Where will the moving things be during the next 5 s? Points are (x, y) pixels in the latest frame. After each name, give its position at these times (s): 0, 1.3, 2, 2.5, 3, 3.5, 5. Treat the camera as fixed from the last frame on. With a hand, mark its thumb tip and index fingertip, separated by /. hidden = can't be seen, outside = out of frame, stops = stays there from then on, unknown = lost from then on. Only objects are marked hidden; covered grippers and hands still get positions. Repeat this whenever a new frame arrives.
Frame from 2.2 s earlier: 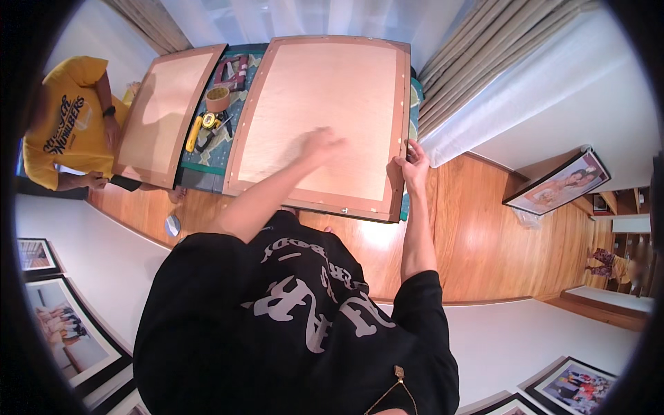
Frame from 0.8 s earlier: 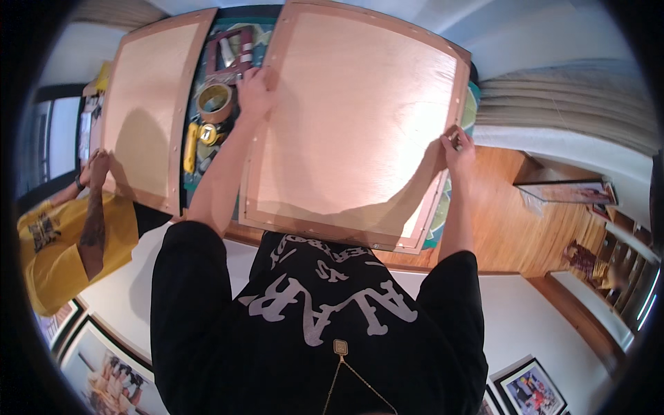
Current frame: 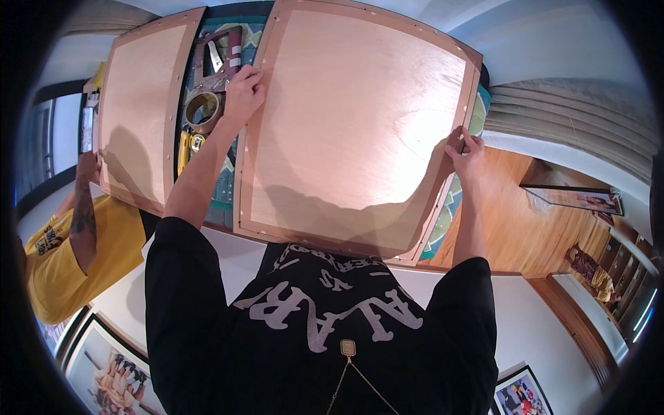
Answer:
left hand: (257, 84)/(262, 74) (260, 72)/(248, 70) (271, 20)/(262, 25) (274, 22)/(264, 25) (271, 23)/(257, 19) (288, 3)/outside (358, 16)/(359, 12)
right hand: (446, 149)/(462, 128) (457, 126)/(467, 118) (476, 75)/(478, 77) (477, 75)/(477, 81) (473, 76)/(480, 79) (445, 48)/(445, 42) (421, 36)/(420, 29)

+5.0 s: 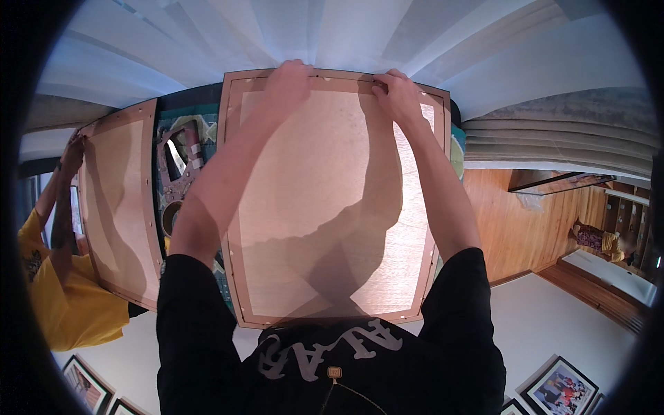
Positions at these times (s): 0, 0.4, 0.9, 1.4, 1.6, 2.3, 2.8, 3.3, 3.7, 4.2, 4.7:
left hand: (309, 82)/(309, 77) (306, 83)/(305, 82) (314, 91)/(317, 85) (227, 182)/(217, 165) (213, 216)/(203, 203) (218, 200)/(212, 185) (215, 211)/(209, 187) (218, 210)/(209, 186) (210, 220)/(200, 209) (222, 253)/(219, 249) (223, 251)/(211, 248)
right hand: (377, 88)/(374, 80) (368, 90)/(362, 88) (365, 98)/(366, 96) (450, 214)/(454, 205) (433, 232)/(436, 224) (433, 204)/(438, 195) (429, 203)/(440, 195) (429, 208)/(441, 197) (429, 234)/(435, 224) (429, 248)/(431, 242) (422, 250)/(432, 251)

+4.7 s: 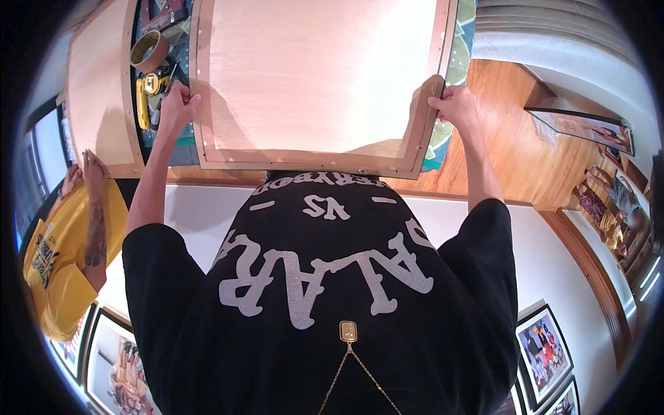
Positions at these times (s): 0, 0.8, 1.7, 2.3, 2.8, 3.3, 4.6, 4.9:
left hand: (199, 94)/(187, 94) (205, 132)/(203, 121) (212, 135)/(201, 125) (212, 133)/(201, 122) (228, 153)/(230, 148) (227, 147)/(230, 140) (275, 151)/(276, 140) (275, 150)/(275, 141)
right hand: (429, 100)/(441, 107) (429, 138)/(433, 134) (424, 137)/(437, 133) (424, 132)/(435, 130) (408, 158)/(412, 148) (406, 160)/(406, 153) (333, 154)/(334, 148) (333, 153)/(333, 147)

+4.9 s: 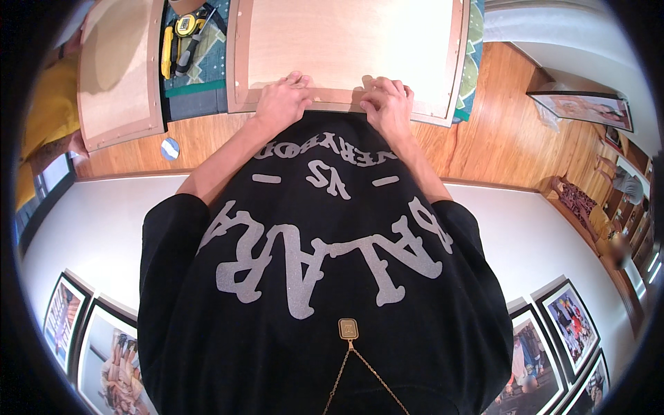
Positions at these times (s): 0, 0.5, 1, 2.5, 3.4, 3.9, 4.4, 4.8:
roll of brown tape: (187, 5) (187, 5) (187, 5) (187, 5) (475, 109) (531, 180) (510, 180) (520, 210)
left hand: (306, 102)/(306, 93) (310, 99)/(320, 57) (308, 100)/(323, 46) (218, 50)/(193, 40) (459, 145)/(475, 70) (532, 200)/(560, 180) (522, 187)/(530, 183) (528, 190)/(557, 177)
right hand: (365, 105)/(365, 97) (367, 104)/(352, 68) (364, 103)/(348, 66) (427, 116)/(435, 122) (476, 143)/(475, 123) (517, 206)/(523, 196) (514, 218)/(516, 208) (535, 215)/(525, 209)

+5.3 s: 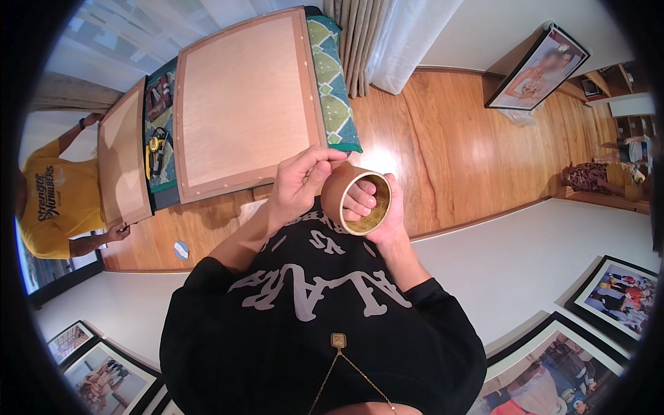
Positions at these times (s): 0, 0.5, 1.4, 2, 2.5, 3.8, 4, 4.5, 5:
roll of brown tape: (356, 199) (344, 197) (325, 192) (331, 183) (319, 161) (312, 110) (312, 111) (308, 117) (308, 167)
left hand: (333, 170)/(340, 158) (322, 157)/(324, 160) (312, 149)/(303, 153) (260, 75)/(256, 73) (271, 17)/(269, 18) (297, 13)/(292, 12) (297, 16)/(294, 13) (311, 11)/(302, 16) (308, 9)/(298, 11)
right hand: (386, 174)/(379, 193) (366, 175)/(346, 180) (321, 223)/(330, 208) (319, 200)/(325, 192) (310, 167)/(314, 161) (300, 88)/(305, 93) (300, 87)/(302, 94) (295, 104)/(305, 105) (297, 146)/(310, 152)

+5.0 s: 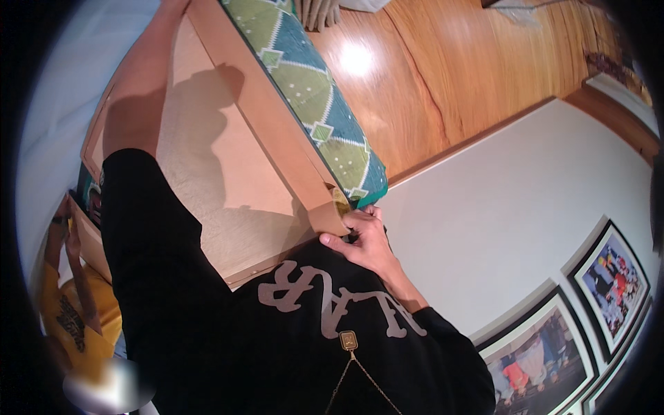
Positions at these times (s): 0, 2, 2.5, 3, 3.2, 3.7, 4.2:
roll of brown tape: (330, 216) hidden hidden hidden hidden (356, 228) hidden
right hand: (324, 240)/(335, 225) (346, 242)/(345, 237) (347, 235)/(344, 230) (376, 230)/(355, 215) (393, 230)/(370, 222) outside outside

